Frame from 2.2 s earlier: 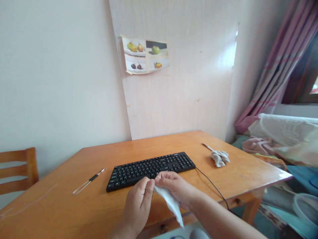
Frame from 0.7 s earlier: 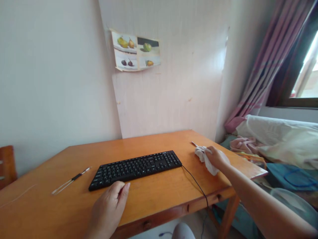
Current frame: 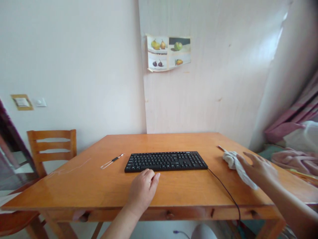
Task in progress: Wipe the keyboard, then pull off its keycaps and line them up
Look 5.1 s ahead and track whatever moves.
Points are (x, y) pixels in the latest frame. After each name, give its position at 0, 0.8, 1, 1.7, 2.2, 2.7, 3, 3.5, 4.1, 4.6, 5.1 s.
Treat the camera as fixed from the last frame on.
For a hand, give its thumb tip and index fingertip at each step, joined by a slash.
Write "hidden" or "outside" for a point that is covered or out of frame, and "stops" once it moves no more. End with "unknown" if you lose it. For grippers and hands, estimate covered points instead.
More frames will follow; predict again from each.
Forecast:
wire keycap puller with black handle: (115, 159) (117, 158) (116, 158) (141, 150) (156, 151) (156, 151) (151, 148) (134, 142) (134, 147) stops
left hand: (157, 176)/(153, 185) (119, 158)/(117, 159) (117, 160)/(116, 161) (143, 146)/(142, 147) (154, 149)/(153, 151) (149, 152)/(148, 152) (144, 149)/(145, 152) (130, 145)/(131, 150) stops
right hand: (237, 158)/(241, 155) (169, 143)/(169, 150) (163, 150)/(166, 157) (158, 157)/(157, 150) (157, 158)/(155, 147) (155, 153)/(154, 150) (148, 149)/(149, 148) (133, 145)/(134, 145) (133, 149)/(134, 149) (133, 150)/(135, 150) (133, 152)/(134, 150)

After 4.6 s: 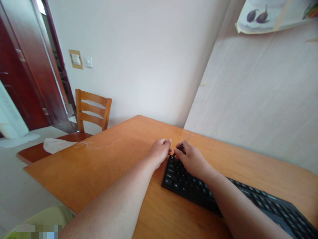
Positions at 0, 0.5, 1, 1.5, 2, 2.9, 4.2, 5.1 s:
wire keycap puller with black handle: (179, 148) (179, 149) (180, 150) (179, 150) (179, 149) (178, 150) (186, 143) (181, 148)
left hand: (171, 140)/(171, 147) (172, 141)/(172, 147) (171, 141)/(171, 148) (172, 142)/(172, 148) (172, 142)/(172, 149) (173, 144)/(172, 151) (178, 146)/(176, 148) (175, 144)/(174, 145)
right hand: (176, 149)/(176, 149) (175, 153)/(176, 150) (175, 153)/(176, 154) (174, 155)/(175, 156) (173, 153)/(176, 156) (173, 155)/(174, 158) (179, 145)/(179, 147) (178, 148)/(175, 146)

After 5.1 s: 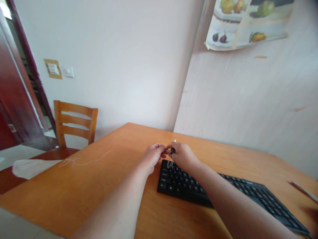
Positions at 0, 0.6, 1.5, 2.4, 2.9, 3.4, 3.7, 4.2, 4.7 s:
wire keycap puller with black handle: (172, 151) (174, 138) (163, 136) (180, 147) (180, 152) (178, 155) (178, 155) (178, 154) (178, 153)
black keycap: (165, 150) (168, 140) (158, 141) stops
left hand: (166, 148)/(166, 150) (154, 143)/(156, 146) (153, 144)/(154, 146) (159, 147)/(160, 151) (159, 148)/(161, 152) (160, 149)/(161, 152) (160, 149)/(161, 152) (162, 150)/(163, 153) (166, 153)/(166, 156)
right hand: (170, 152)/(167, 150) (170, 141)/(169, 142) (160, 141)/(161, 140) (172, 150)/(175, 156) (172, 153)/(176, 159) (173, 156)/(175, 161) stops

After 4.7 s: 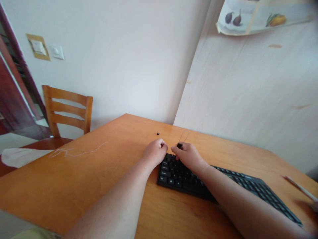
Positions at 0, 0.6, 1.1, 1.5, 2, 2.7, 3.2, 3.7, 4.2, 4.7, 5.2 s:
wire keycap puller with black handle: (179, 146) (183, 147) (190, 142) (189, 143) (180, 149) (170, 133) (166, 133) (169, 130) (189, 141) (187, 149) (184, 150)
black keycap: hidden (173, 156) (176, 149) (173, 147) (172, 146) (164, 134) stops
left hand: (166, 146)/(166, 149) (170, 151)/(168, 153) (174, 150)/(175, 149) (172, 148)/(173, 146) (172, 147)/(171, 144) (154, 138)/(153, 136) (154, 139)/(153, 136) (155, 139)/(154, 136) (157, 141)/(158, 140) (158, 142)/(160, 143) (160, 142)/(162, 143)
right hand: (172, 148)/(175, 155) (177, 149)/(179, 155) (181, 141)/(183, 145) (181, 140)/(178, 138) (174, 149)/(172, 147) (166, 136)/(165, 137) (164, 136)/(164, 136) (166, 132)/(166, 133) (178, 143)/(182, 145) (178, 150)/(182, 154) (178, 151)/(180, 155)

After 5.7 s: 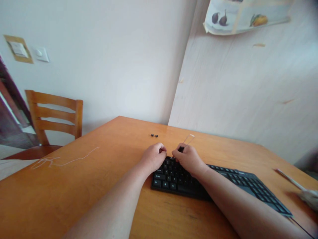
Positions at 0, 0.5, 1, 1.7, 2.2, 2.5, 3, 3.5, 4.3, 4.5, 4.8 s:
wire keycap puller with black handle: (181, 149) (186, 146) (187, 146) (177, 150) (168, 135) (164, 134) (165, 134) (184, 134) (187, 150) (185, 152) (182, 152)
black keycap: (172, 159) (173, 153) (169, 150) (168, 148) (163, 136) (161, 137) stops
left hand: (164, 153)/(166, 153) (168, 154)/(170, 153) (170, 152)/(170, 150) (167, 150)/(167, 148) (152, 143)/(153, 143) (152, 143)/(153, 143) (152, 143)/(154, 143) (155, 145)/(156, 146) (157, 147)/(158, 148) stops
right hand: (175, 153)/(176, 156) (176, 146)/(180, 150) (177, 142)/(174, 140) (171, 151)/(170, 149) (165, 138)/(165, 138) (163, 139)/(162, 138) (162, 137)/(162, 135) (178, 136)/(178, 138) (177, 150)/(181, 157) (176, 151)/(180, 157) (174, 152)/(178, 158)

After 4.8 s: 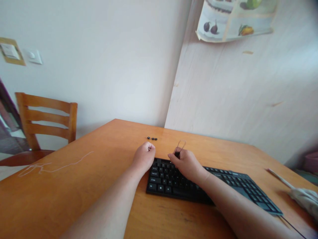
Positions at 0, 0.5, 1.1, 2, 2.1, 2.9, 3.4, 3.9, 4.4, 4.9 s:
wire keycap puller with black handle: (177, 155) (176, 154) (181, 153) (182, 151) (181, 150) (178, 157) (177, 156) (174, 141) (165, 139) (162, 139)
black keycap: hidden hidden (173, 163) (169, 157) (168, 157) (167, 154) (168, 153) (167, 142) (160, 140) (160, 140)
left hand: (153, 150)/(155, 151) (155, 151)/(157, 152) (162, 158)/(164, 159) (170, 159)/(168, 159) (169, 159)/(168, 159) (169, 155)/(169, 154) (168, 153)/(169, 153) (153, 150)/(155, 151) stops
right hand: (170, 155)/(174, 161) (170, 155)/(174, 161) (175, 154)/(177, 161) (173, 149)/(175, 155) (173, 150)/(174, 155) (171, 157)/(169, 156) (172, 156)/(170, 155) (170, 144)/(169, 145) (163, 141)/(162, 141) (161, 140)/(160, 141)

